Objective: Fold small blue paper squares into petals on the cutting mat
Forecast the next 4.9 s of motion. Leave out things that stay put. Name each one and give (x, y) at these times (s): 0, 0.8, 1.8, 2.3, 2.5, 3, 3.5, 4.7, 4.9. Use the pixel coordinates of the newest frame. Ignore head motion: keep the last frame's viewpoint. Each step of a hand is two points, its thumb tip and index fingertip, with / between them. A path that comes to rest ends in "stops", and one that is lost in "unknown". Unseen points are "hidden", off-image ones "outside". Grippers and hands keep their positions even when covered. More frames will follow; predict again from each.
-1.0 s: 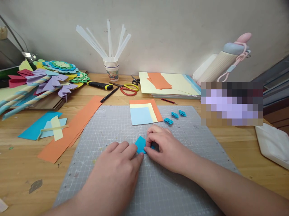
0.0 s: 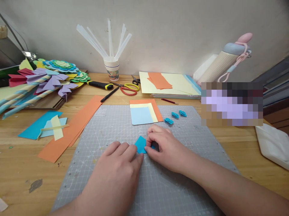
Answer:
small blue folded paper: (141, 145) (141, 145) (143, 145) (142, 145) (142, 144) (145, 145) (144, 140) (141, 137) (140, 137)
left hand: (139, 163)/(145, 164) (137, 163)/(144, 164) (137, 162)/(143, 164) (137, 161)/(141, 167) (137, 163)/(142, 168) (138, 145)/(144, 147) (140, 144)/(145, 150) (149, 141)/(139, 148) (150, 141)/(138, 148)
right hand: (153, 146)/(154, 150) (154, 146)/(155, 150) (158, 162)/(159, 171) (153, 147)/(156, 148) (153, 149)/(154, 150) (154, 142)/(160, 146) (150, 138)/(153, 151) (149, 147)/(156, 156) (147, 149)/(156, 157)

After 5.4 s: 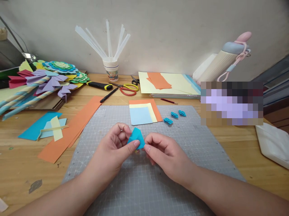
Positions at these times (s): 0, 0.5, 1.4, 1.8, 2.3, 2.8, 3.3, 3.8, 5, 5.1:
small blue folded paper: (137, 137) (136, 139) (140, 134) (140, 138) (140, 140) (140, 140) (141, 139) (141, 140) (143, 136) (142, 137)
left hand: (145, 139)/(134, 135) (144, 142)/(136, 130) (147, 140)/(144, 145) (148, 144)/(144, 152) (150, 145)/(141, 154) (149, 145)/(139, 153) (149, 144)/(147, 150) (149, 145)/(142, 156) (149, 145)/(146, 150) (147, 146)/(145, 150)
right hand: (147, 147)/(153, 154) (147, 147)/(154, 155) (145, 143)/(152, 152) (146, 143)/(150, 156) (148, 144)/(153, 158) (146, 144)/(154, 159) (149, 142)/(158, 159) (149, 145)/(159, 161) (148, 147)/(155, 157) (148, 147)/(154, 157)

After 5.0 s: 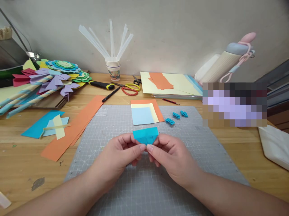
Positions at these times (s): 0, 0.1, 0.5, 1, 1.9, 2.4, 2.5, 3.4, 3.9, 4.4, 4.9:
small blue folded paper: (146, 136) (145, 137) (149, 133) (140, 143) (141, 144) (145, 143) (144, 142) (141, 148) stops
left hand: (151, 145)/(149, 149) (150, 146)/(148, 150) (137, 130)/(131, 138) (150, 141)/(143, 148) (152, 144)/(144, 152) (139, 144)/(146, 149) (138, 142)/(145, 148) (139, 151)/(139, 159) (141, 147)/(137, 154) stops
right hand: (151, 147)/(158, 157) (150, 147)/(157, 157) (155, 144)/(159, 151) (152, 145)/(157, 153) (153, 145)/(157, 150) (156, 148)/(154, 154) (156, 145)/(153, 152) (150, 153)/(148, 156) (149, 147)/(152, 151) (150, 143)/(151, 149) (149, 144)/(152, 149)

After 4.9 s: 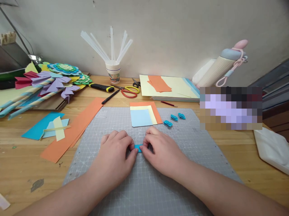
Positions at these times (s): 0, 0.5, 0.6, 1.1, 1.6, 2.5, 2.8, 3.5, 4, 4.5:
small blue folded paper: (138, 148) (137, 149) (139, 149) (140, 149) (140, 149) (140, 149) (139, 149) (142, 151) (142, 152) (140, 154)
left hand: (139, 147)/(136, 153) (127, 148)/(141, 152) (126, 148)/(140, 152) (126, 149)/(138, 153) (126, 149)/(138, 153) (125, 149)/(139, 152) (127, 147)/(140, 151) (142, 144)/(141, 151) (142, 147)/(142, 151) (143, 144)/(139, 153)
right hand: (148, 145)/(150, 150) (148, 145)/(150, 149) (148, 146)/(149, 152) (141, 163)/(138, 160) (149, 155)/(147, 160) (153, 153)/(162, 170) (150, 150)/(154, 154) (150, 148)/(153, 154) (147, 149)/(150, 155) (147, 150)/(150, 156)

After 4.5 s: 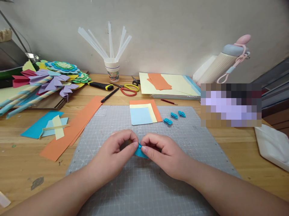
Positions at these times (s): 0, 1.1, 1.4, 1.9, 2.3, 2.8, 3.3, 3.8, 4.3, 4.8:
small blue folded paper: (140, 152) (142, 149) (145, 151) (145, 152) (142, 146) (143, 146) (144, 147) (143, 147) (143, 148) (144, 149)
left hand: (142, 142)/(139, 151) (144, 143)/(141, 150) (146, 147)/(143, 154) (145, 147)/(142, 154) (142, 140)/(140, 145) (144, 142)/(143, 147) (145, 143)/(144, 146) (146, 140)/(143, 148) (146, 141)/(145, 148) (148, 144)/(145, 149)
right hand: (146, 148)/(149, 154) (147, 145)/(152, 150) (151, 150)/(157, 154) (151, 148)/(154, 155) (151, 142)/(153, 150) (150, 144)/(151, 148) (150, 144)/(152, 149) (150, 144)/(155, 152) stops

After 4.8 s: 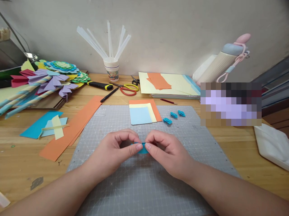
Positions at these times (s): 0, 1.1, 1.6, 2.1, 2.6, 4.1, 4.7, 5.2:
small blue folded paper: (144, 149) (142, 150) (144, 145) (146, 145) (148, 150) (148, 149) (148, 143) (148, 145)
left hand: (147, 144)/(144, 149) (146, 142)/(142, 151) (145, 141)/(142, 145) (146, 142)/(143, 148) (148, 146)/(146, 150) (146, 146)/(142, 153) (147, 145)/(144, 152) (146, 149)/(144, 155)
right hand: (150, 145)/(155, 152) (149, 147)/(154, 155) (149, 142)/(152, 149) (147, 142)/(150, 146) (148, 144)/(153, 147) (148, 149)/(156, 151) (146, 151)/(151, 155) (148, 152)/(154, 158)

